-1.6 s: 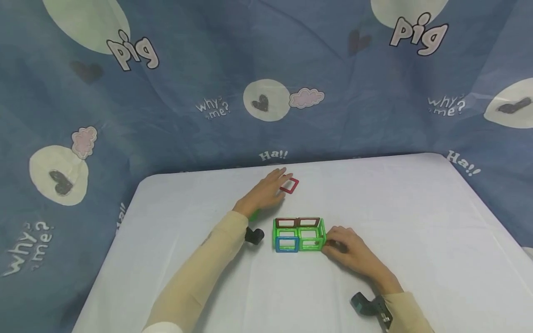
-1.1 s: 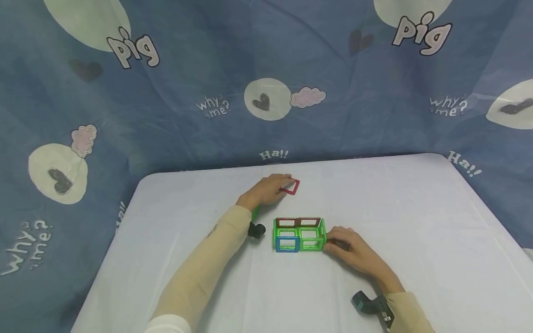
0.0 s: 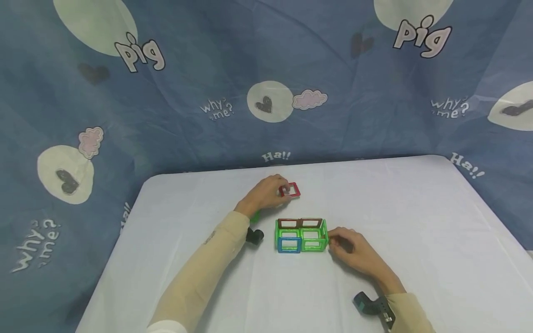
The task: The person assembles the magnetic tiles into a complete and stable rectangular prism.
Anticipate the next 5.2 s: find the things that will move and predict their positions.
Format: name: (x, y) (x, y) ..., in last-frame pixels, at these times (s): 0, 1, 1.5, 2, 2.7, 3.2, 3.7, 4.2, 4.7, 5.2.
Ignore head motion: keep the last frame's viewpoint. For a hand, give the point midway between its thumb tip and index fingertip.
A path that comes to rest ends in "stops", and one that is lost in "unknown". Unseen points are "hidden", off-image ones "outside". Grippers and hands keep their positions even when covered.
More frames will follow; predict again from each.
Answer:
red square magnetic tile: (290, 191) (302, 189) (305, 196) (309, 204) (313, 220) (316, 226) stops
left hand: (282, 195) (293, 196) (296, 202) (301, 209) (306, 219) (308, 223) (308, 226) (308, 229) (306, 227) (280, 208)

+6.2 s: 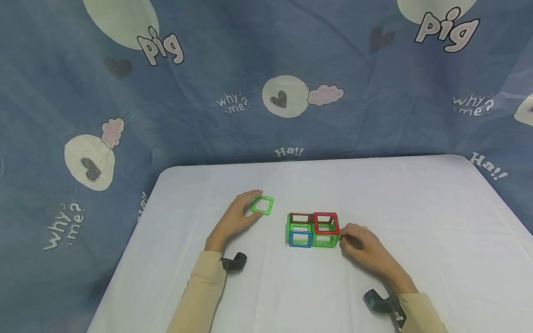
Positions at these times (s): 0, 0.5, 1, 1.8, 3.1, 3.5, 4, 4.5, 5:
green square magnetic tile: (262, 205) (262, 206) (261, 205) (268, 205) (286, 212) (290, 214) (292, 216) (298, 219) (298, 221)
left hand: (255, 203) (254, 204) (254, 206) (261, 206) (278, 213) (282, 214) (286, 216) (292, 219) (293, 221)

